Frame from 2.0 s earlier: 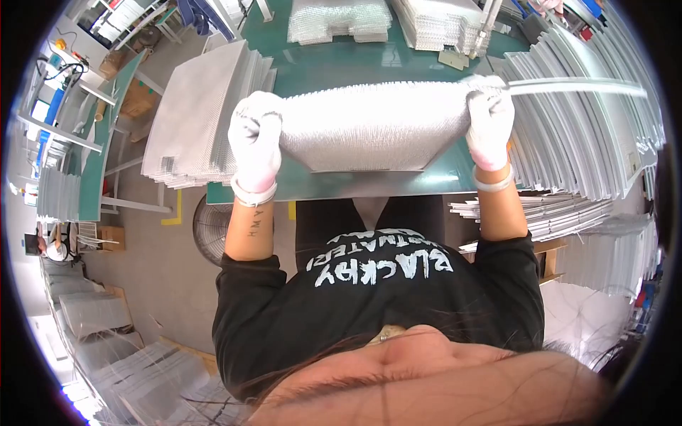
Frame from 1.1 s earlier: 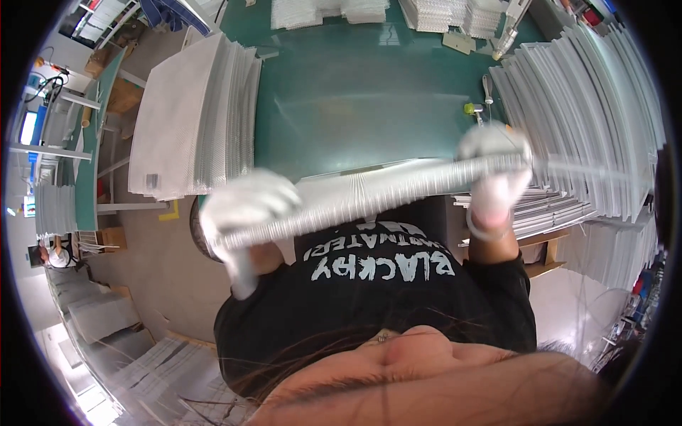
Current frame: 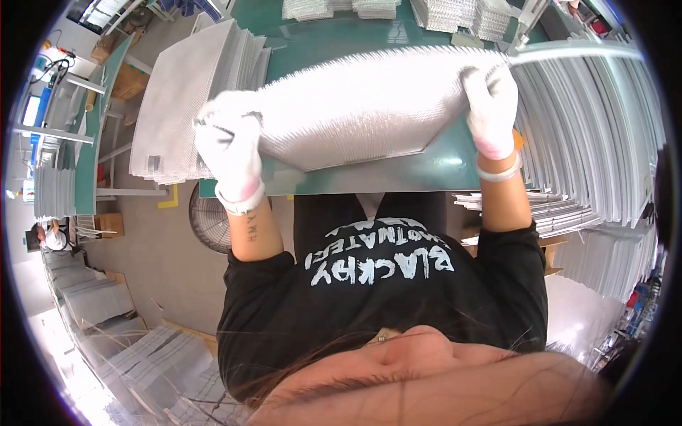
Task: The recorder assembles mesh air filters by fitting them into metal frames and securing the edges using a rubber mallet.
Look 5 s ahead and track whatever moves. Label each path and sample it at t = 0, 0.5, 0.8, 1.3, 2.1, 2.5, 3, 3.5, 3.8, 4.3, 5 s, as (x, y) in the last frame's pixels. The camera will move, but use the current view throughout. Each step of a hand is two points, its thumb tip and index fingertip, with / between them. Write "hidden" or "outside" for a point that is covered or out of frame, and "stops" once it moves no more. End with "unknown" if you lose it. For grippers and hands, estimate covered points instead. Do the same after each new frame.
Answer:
metal-framed mesh filter: (364, 110) (383, 232) (376, 227) (370, 118) (358, 113) (346, 138) (322, 139) (318, 128) (325, 124) (352, 101) (396, 222)
left hand: (250, 110)/(248, 104) (364, 195)/(378, 162) (393, 175)/(405, 155) (264, 137)/(254, 121) (255, 109)/(253, 97) (241, 129)/(231, 116) (253, 101)/(197, 99) (233, 93)/(208, 77) (237, 91)/(202, 75) (223, 76)/(205, 53) (309, 317)/(324, 281)
right hand: (458, 74)/(461, 74) (488, 254)/(486, 238) (486, 246)/(482, 222) (459, 95)/(461, 81) (480, 77)/(445, 32) (416, 104)/(375, 85) (404, 97)/(320, 71) (385, 84)/(313, 61) (382, 85)/(314, 60) (488, 124)/(495, 104) (484, 154)/(487, 134)

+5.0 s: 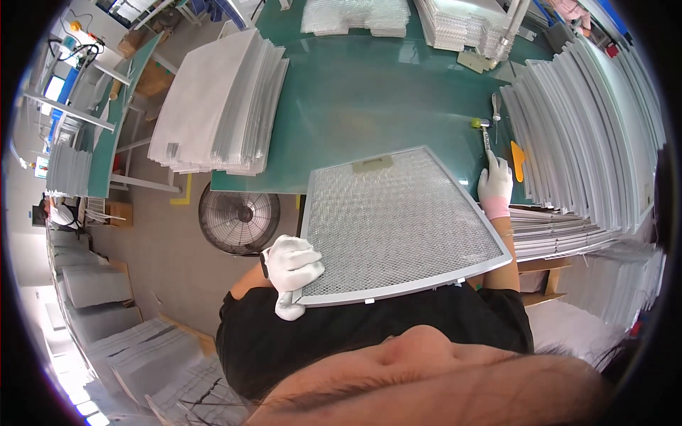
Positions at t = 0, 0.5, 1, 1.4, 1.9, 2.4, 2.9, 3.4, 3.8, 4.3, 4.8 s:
metal-framed mesh filter: (389, 222) (412, 169) (370, 98) (369, 94) (359, 96) (364, 94) (362, 95) (387, 156) (390, 164) stops
yellow-tipped rubber mallet: (489, 157) (499, 150) (543, 160) (533, 143) (599, 133) (545, 152) (532, 156) (489, 175) (457, 122) (400, 99) (396, 117)
left hand: (296, 305)/(315, 271) (392, 191)/(389, 157) (469, 131)/(482, 74) (468, 121)/(470, 81) (458, 115)/(456, 86) (462, 117)/(466, 84) (466, 117)/(462, 89) (348, 234)/(340, 224) (336, 236)/(334, 230) (334, 234)/(341, 212) (334, 226)/(344, 203)
right hand: (487, 170)/(491, 151) (493, 172)/(502, 158) (529, 200)/(542, 163) (530, 189)/(533, 148) (570, 183)/(575, 134) (535, 191)/(545, 147) (522, 195)/(537, 152) (485, 205)/(494, 175) (457, 143)/(461, 117) (409, 122)/(405, 92) (411, 137)/(408, 110)

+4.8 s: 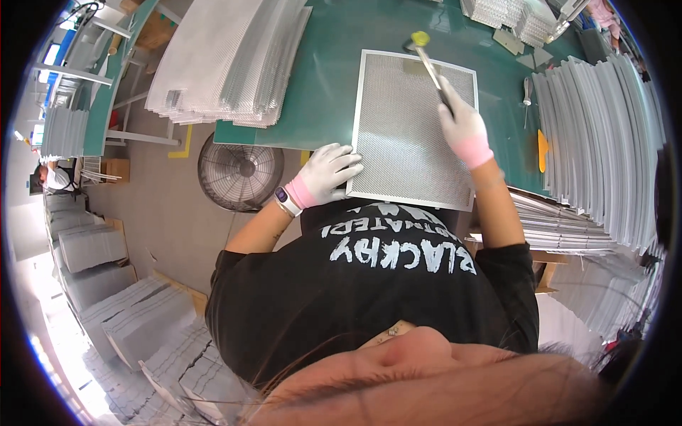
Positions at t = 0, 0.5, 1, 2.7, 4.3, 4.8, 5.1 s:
metal-framed mesh filter: (413, 128) (432, 99) (434, 43) (557, 201) (653, 145) stops
yellow-tipped rubber mallet: (436, 81) (478, 120) (473, 94) hidden (509, 117) stops
notched fine mesh sheet: hidden hidden hidden (200, 33) (410, 45) (392, 77) (392, 77)
left hand: (347, 190)/(362, 165) (397, 155)/(414, 149) (498, 149)/(497, 125) (478, 26)/(518, 42) (397, 161)/(375, 111) (367, 111)/(352, 78) unknown
right hand: (443, 105)/(443, 76) (477, 142)/(485, 119) (467, 124)/(471, 102) (606, 286)/(633, 273) (479, 126)/(486, 103) outside outside

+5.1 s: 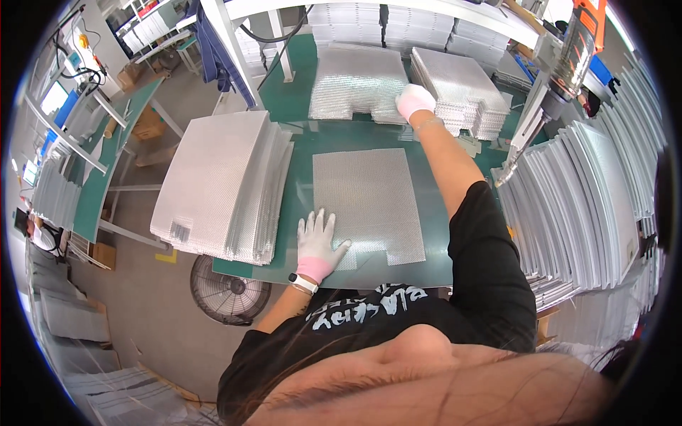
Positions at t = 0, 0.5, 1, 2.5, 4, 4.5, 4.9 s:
notched coarse mesh sheet: (360, 72) (376, 60) (362, 189) (367, 204) (370, 203) hidden hidden
notched silver mesh sheet: (208, 173) (208, 173) (208, 173) (208, 173) (327, 158) (365, 204) (363, 207)
right hand: (401, 96)/(407, 97) (438, 52)/(452, 35) (430, 228)/(428, 205) (412, 240)/(416, 221) (409, 242)/(444, 195) (415, 236)/(429, 204) (411, 237)/(421, 212)

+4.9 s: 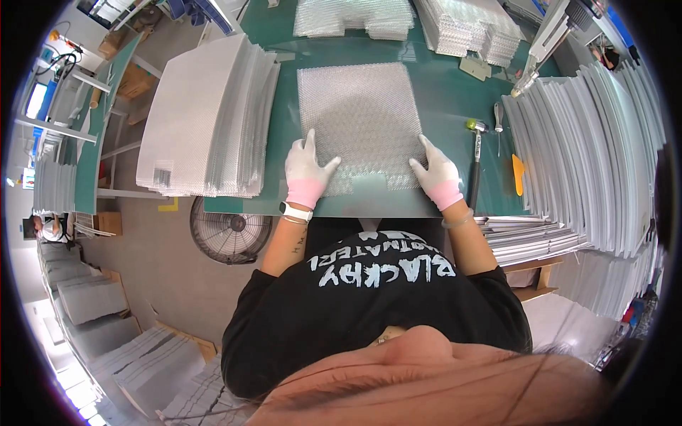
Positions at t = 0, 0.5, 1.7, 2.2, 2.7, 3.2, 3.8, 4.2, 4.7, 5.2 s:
notched silver mesh sheet: (359, 128) (362, 126) (370, 152) (370, 158) (369, 158) (372, 162) (380, 181) (377, 155) (371, 132) (371, 132)
gray plastic latch: (475, 68) (475, 68) (385, 243) (382, 228) (374, 228) (385, 222) (415, 240) (396, 208) (381, 179) (381, 179)
bendable aluminum frame strip: hidden hidden hidden hidden hidden hidden hidden hidden (509, 224) (422, 228)
left hand: (337, 160)/(311, 130) (336, 158)/(312, 126) (357, 220)/(367, 225) (360, 221)/(365, 222) (364, 221)/(373, 223) (394, 196)/(404, 163) (408, 225)/(419, 199) (393, 187)/(407, 169) (390, 245)/(395, 241) (355, 219)/(370, 212)
right hand: (414, 160)/(424, 134) (417, 154)/(422, 138) (386, 243)/(382, 233) (389, 224)/(378, 222) (402, 214)/(395, 219) (398, 219)/(386, 222) (421, 222)/(417, 221) (399, 236)/(399, 222) (437, 228)/(432, 224) (363, 265)/(360, 254)

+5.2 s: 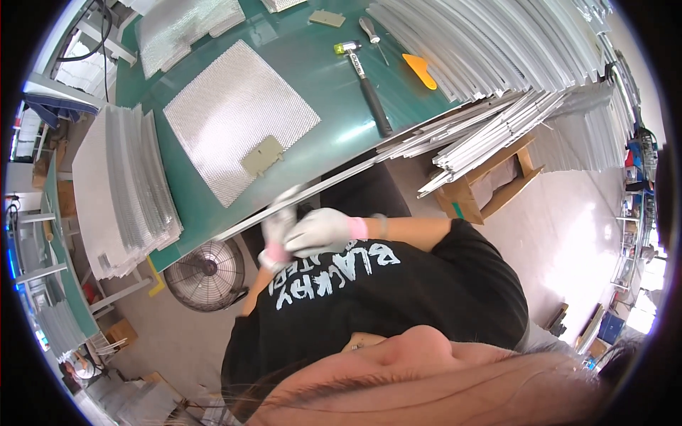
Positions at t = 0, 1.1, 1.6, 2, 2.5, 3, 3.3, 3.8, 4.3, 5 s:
notched silver mesh sheet: (239, 119) (239, 119) (245, 135) (219, 106) (215, 115) (218, 116) (221, 105) (132, 80) (165, 2) (215, 102)
gray plastic latch: (262, 155) (262, 155) (254, 188) (235, 142) (237, 146) (247, 146) (257, 137) (210, 157) (218, 96) (256, 172)
bendable aluminum frame strip: (336, 179) (360, 166) (368, 174) (352, 187) (361, 172) (356, 172) (366, 165) (342, 145) (322, 106) (337, 119)
left hand: (276, 206)/(290, 192) (265, 231)/(230, 230) (298, 173)/(311, 168) (274, 113)/(284, 107) (275, 113)/(285, 105) (202, 189)/(189, 180) (206, 191)/(187, 169) (136, 234)/(129, 223) (159, 147)/(145, 139) (124, 168)/(100, 157)
right hand: (304, 247)/(295, 237) (300, 62)/(297, 68) (347, 153)/(341, 121) (325, 152)/(315, 124) (304, 120)/(295, 106) (288, 108)/(292, 105) (313, 99)/(313, 97) (293, 62)/(325, 75) (291, 48)/(284, 32) (317, 10)/outside

